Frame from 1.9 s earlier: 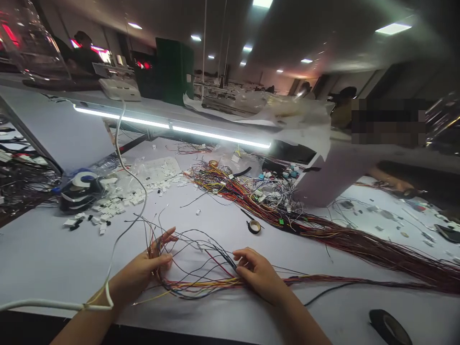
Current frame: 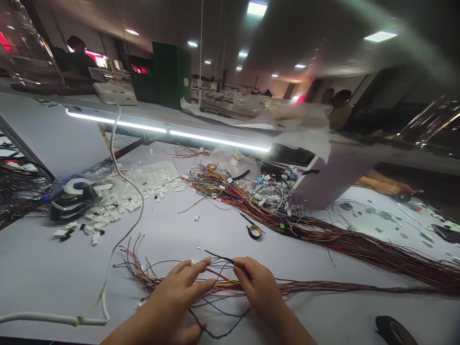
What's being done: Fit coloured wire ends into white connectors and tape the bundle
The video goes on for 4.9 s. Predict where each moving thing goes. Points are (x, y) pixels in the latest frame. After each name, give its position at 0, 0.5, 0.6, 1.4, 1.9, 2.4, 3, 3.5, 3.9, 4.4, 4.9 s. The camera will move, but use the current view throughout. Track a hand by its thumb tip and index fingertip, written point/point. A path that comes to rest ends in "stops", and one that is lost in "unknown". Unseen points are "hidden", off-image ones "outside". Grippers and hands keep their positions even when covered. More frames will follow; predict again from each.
multicoloured wire bundle with white connector: (224, 285) (221, 285) (221, 286) (221, 284) (210, 284) (217, 285) (228, 287) (238, 284) (241, 292) (242, 283) (236, 276)
left hand: (192, 322)/(216, 284) (211, 287)/(206, 267) (212, 282)/(208, 266) (217, 287)/(218, 286) (186, 266)/(186, 274) (191, 275)/(198, 257) (223, 277)/(231, 270) (223, 285)/(223, 258) (208, 294)/(206, 302) (225, 283)/(213, 300) (218, 285)/(214, 291)
right hand: (236, 269)/(230, 265) (233, 274)/(228, 271) (233, 274)/(227, 271) (229, 279)/(224, 278) (230, 280)/(225, 279) (235, 278)/(230, 275) (234, 280)/(233, 269) (257, 292)/(250, 292) (280, 326)/(269, 325) (270, 304)/(263, 295) (253, 288)/(248, 284)

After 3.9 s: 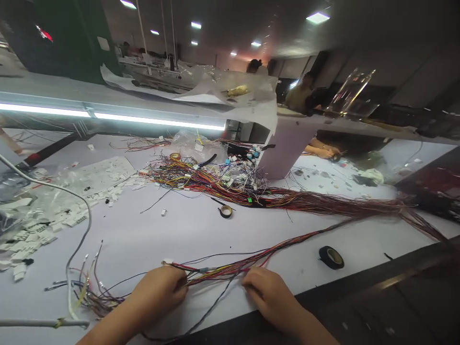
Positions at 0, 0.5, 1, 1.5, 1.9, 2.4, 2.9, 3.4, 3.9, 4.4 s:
multicoloured wire bundle with white connector: (216, 272) (214, 265) (209, 259) (204, 254) (205, 252) (195, 260) (189, 264) (188, 264) (188, 263) (171, 270)
left hand: (183, 286)/(183, 293) (195, 270)/(186, 290) (191, 274)/(188, 281) (188, 271)/(192, 269) (194, 261)/(197, 267) (169, 265)/(180, 253) (164, 273)/(172, 266) (156, 270)/(169, 268) (175, 268)/(179, 261) (170, 254)/(178, 263)
right hand: (251, 287)/(243, 290) (241, 273)/(235, 268) (227, 264)/(223, 262) (216, 263)/(210, 261) (216, 261)/(215, 264) (215, 269)/(208, 263) (209, 263)/(200, 266) (208, 265)/(206, 276) (203, 267)/(200, 274) (184, 248)/(183, 248)

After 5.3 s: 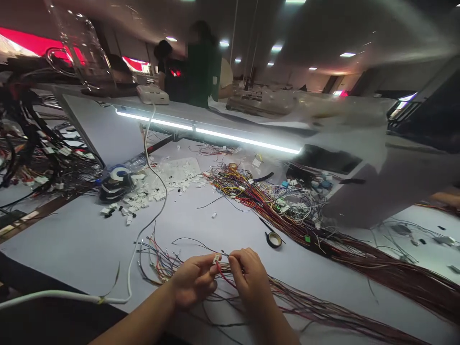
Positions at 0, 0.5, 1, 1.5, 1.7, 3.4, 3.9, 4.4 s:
multicoloured wire bundle with white connector: (224, 281) (226, 278) (223, 278) (221, 274) (227, 279) (238, 266) (243, 273) (236, 271)
large black tape roll: hidden hidden hidden hidden hidden outside (343, 316) (311, 256)
left hand: (217, 255)/(220, 262) (216, 252)/(221, 257) (218, 263)/(221, 262) (216, 254)/(218, 250) (225, 270)/(228, 264) (219, 256)/(216, 251) (222, 257)/(221, 251) (217, 268)/(215, 268)
right hand: (231, 259)/(228, 266) (230, 263)/(226, 266) (229, 264)/(227, 275) (223, 271)/(226, 270) (233, 265)/(225, 269) outside/(385, 322) (363, 338)/(362, 313) (280, 249)/(273, 237)

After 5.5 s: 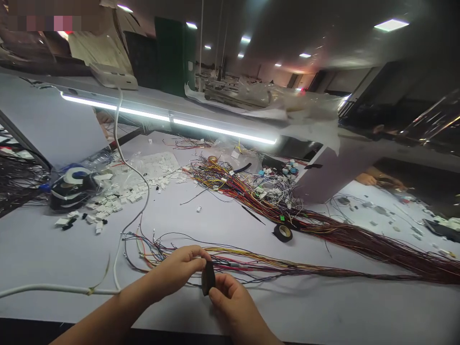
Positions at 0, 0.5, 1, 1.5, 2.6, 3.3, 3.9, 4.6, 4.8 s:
multicoloured wire bundle with white connector: (223, 263) (223, 265) (223, 266) (226, 266) (231, 265) (239, 268) (243, 267) (239, 275) (232, 271)
small black tape roll: (208, 278) (216, 252) (215, 257) (213, 254) (224, 264) (230, 258) (239, 259) (237, 255) (240, 278)
left hand: (205, 261)/(210, 265) (203, 266)/(209, 266) (206, 260)/(203, 253) (214, 267)/(213, 268) (222, 256)/(223, 246) (229, 268)/(236, 265) (228, 271)/(240, 272) (222, 267)/(227, 264) (222, 252)/(226, 253)
right hand: (211, 288)/(208, 282) (228, 258)/(221, 256) (217, 273)/(214, 262) (226, 256)/(219, 243) (233, 278)/(233, 291) (242, 269)/(240, 266) (243, 263)/(233, 246) (240, 257)/(235, 252) (241, 279)/(234, 286)

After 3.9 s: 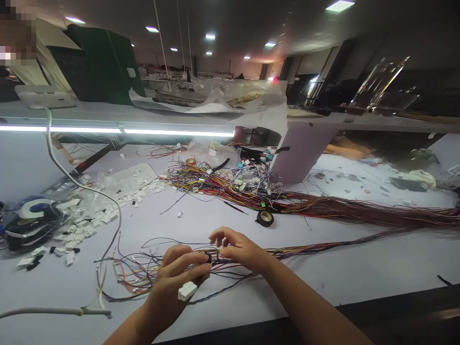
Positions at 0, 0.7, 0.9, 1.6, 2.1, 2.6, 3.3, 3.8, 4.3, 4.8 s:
multicoloured wire bundle with white connector: (217, 264) (215, 272) (210, 270) (212, 268) (212, 269) (210, 263) (207, 270) (212, 269) stops
small black tape roll: (211, 257) (213, 252) (214, 275) (207, 245) (222, 253) (208, 254) (216, 248) (223, 248) (217, 242) (223, 232)
left hand: (202, 271)/(212, 269) (197, 269)/(203, 264) (197, 254)/(204, 253) (197, 255)/(203, 254) (197, 249)/(202, 248) (197, 246)/(202, 250) (199, 252)/(204, 255) (214, 240)/(220, 243) (215, 244)/(215, 249) (213, 245)/(213, 255)
right hand: (219, 259)/(207, 245) (218, 254)/(211, 251) (216, 275)/(209, 284) (224, 250)/(211, 238) (220, 250)/(212, 250) (222, 273)/(209, 276) (212, 270)/(219, 255) (219, 260)/(226, 260) (216, 252)/(213, 246) (218, 249)/(219, 251)

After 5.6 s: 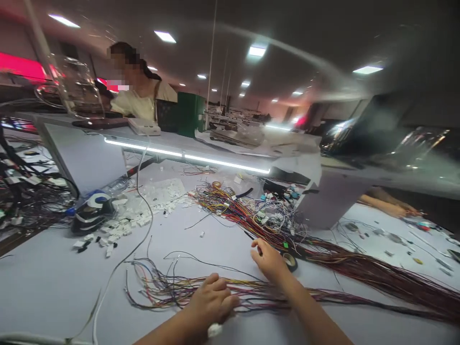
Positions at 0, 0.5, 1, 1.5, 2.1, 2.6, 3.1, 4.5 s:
multicoloured wire bundle with white connector: (234, 295) (224, 293) (216, 305) (202, 304) (220, 298) (226, 298) (230, 303) (227, 300)
small black tape roll: (257, 250) (247, 249) stops
left hand: (239, 311)/(239, 310) (189, 269)/(194, 268) (147, 246)/(151, 243) (198, 344)/outside (181, 289)/(175, 295) (188, 279)/(194, 271) (229, 267)/(229, 271) (210, 256)/(213, 261)
right hand: (256, 253)/(253, 249) (320, 329)/(305, 294) unknown

